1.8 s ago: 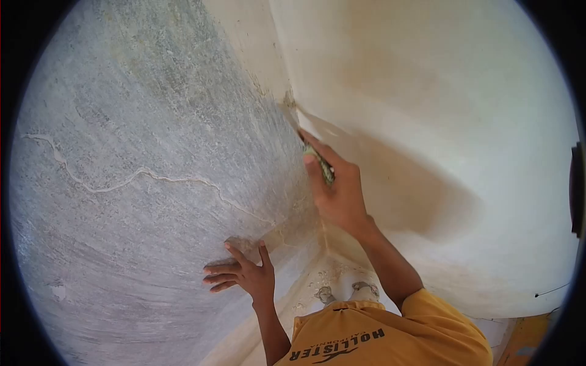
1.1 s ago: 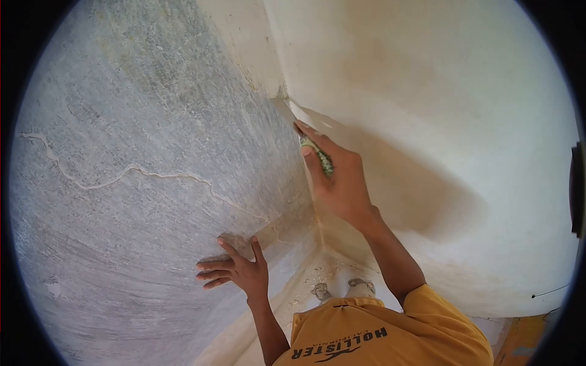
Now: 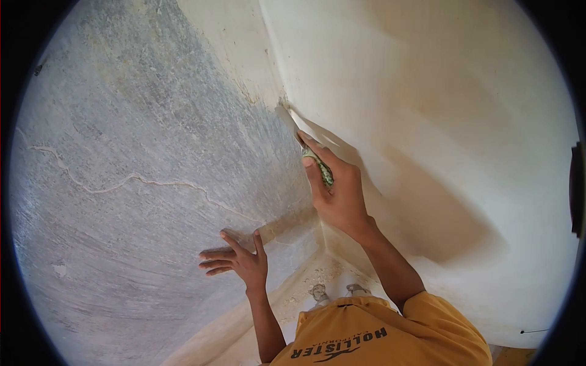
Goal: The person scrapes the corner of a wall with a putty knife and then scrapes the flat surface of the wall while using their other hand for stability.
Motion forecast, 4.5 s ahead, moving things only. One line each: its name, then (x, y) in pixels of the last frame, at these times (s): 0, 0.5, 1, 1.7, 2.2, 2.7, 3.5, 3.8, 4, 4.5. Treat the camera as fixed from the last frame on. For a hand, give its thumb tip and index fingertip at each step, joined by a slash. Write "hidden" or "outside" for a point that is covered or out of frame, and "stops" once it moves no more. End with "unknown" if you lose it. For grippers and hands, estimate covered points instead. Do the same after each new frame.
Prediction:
right hand: (307, 165)/(304, 138) (307, 161)/(304, 134) (310, 162)/(307, 133) (310, 167)/(306, 139) (309, 161)/(308, 133) (310, 160)/(308, 133) (309, 158)/(307, 127) (313, 159)/(309, 133) (310, 157)/(307, 130) (310, 157)/(307, 128)

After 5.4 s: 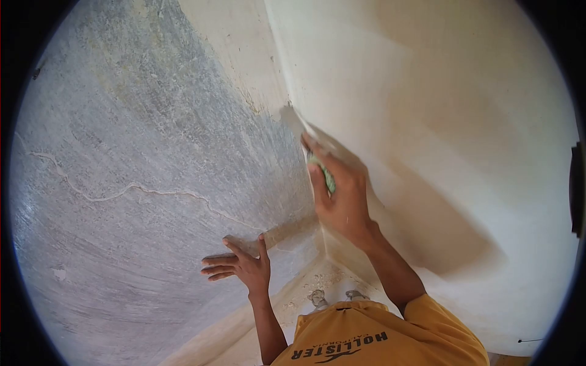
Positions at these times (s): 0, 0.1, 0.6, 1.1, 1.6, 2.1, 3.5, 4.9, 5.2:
putty knife with green handle: (308, 151) (308, 148) (309, 143) (307, 155) (309, 147) (303, 144) (302, 163) (294, 151) (291, 169)
right hand: (313, 166)/(311, 135) (314, 163)/(310, 132) (312, 164)/(309, 136) (310, 167)/(308, 136) (314, 164)/(310, 134) (308, 160)/(306, 126) (307, 181)/(302, 150) (297, 172)/(294, 140) (293, 187)/(290, 156)

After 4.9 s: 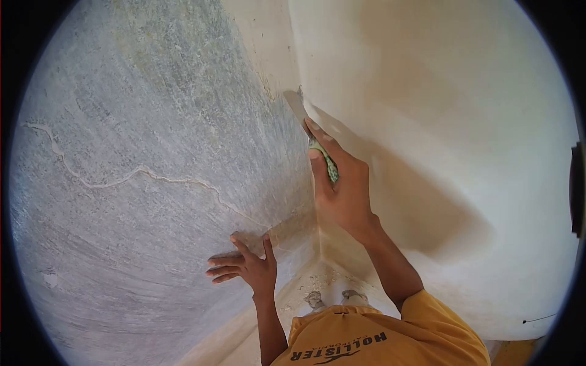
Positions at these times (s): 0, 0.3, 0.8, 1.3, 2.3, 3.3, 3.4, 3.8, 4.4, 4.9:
putty knife with green handle: (310, 137) (307, 155) (309, 155) (310, 139) (307, 160) (311, 160) (308, 168) (308, 132) (318, 149) (317, 135)
right hand: (313, 158)/(311, 127) (310, 173)/(306, 143) (310, 171)/(308, 142) (311, 161)/(310, 135) (312, 172)/(309, 141) (314, 176)/(313, 141) (311, 181)/(310, 146) (310, 156)/(309, 120) (319, 161)/(327, 132) (318, 157)/(322, 118)

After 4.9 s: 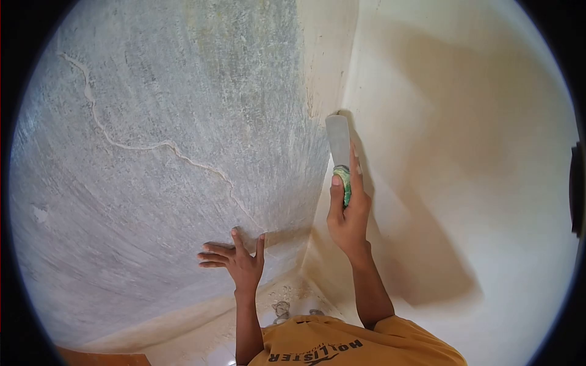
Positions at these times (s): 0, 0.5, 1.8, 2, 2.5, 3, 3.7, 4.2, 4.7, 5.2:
putty knife with green handle: (342, 162) (341, 161) (342, 155) (340, 168) (340, 169) (343, 159) (341, 170) (327, 172) (328, 182) (333, 177)
left hand: (262, 238)/(231, 228) (270, 219)/(226, 211) (274, 222)/(231, 215) (274, 223)/(233, 215) unknown
right hand: (336, 182)/(351, 148) (339, 180)/(350, 143) (342, 174)/(351, 134) (339, 186)/(346, 150) (339, 182)/(348, 147) (342, 177)/(350, 140) (341, 178)/(351, 147) (331, 194)/(334, 165) (326, 196)/(333, 166) (332, 192)/(338, 161)

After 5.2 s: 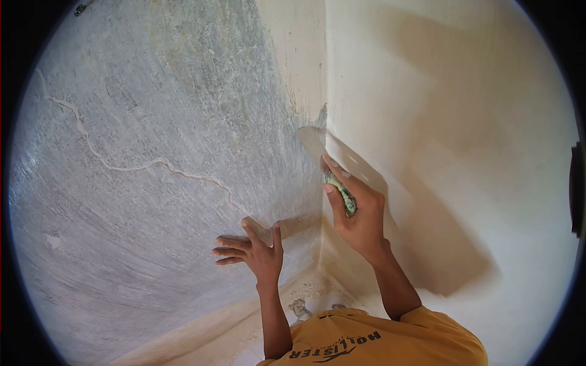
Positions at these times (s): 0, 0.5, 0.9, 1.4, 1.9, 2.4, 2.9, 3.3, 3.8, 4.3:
putty knife with green handle: (327, 172) (328, 166) (326, 169) (328, 171) (328, 163) (332, 160) (331, 160) (330, 165) (330, 162) (331, 160)
right hand: (329, 187)/(330, 155) (328, 181)/(329, 151) (327, 184)/(327, 156) (329, 185)/(329, 154) (330, 178)/(329, 148) (332, 175)/(333, 144) (329, 178)/(331, 146) (329, 182)/(331, 152) (329, 178)/(331, 148) (329, 177)/(332, 146)

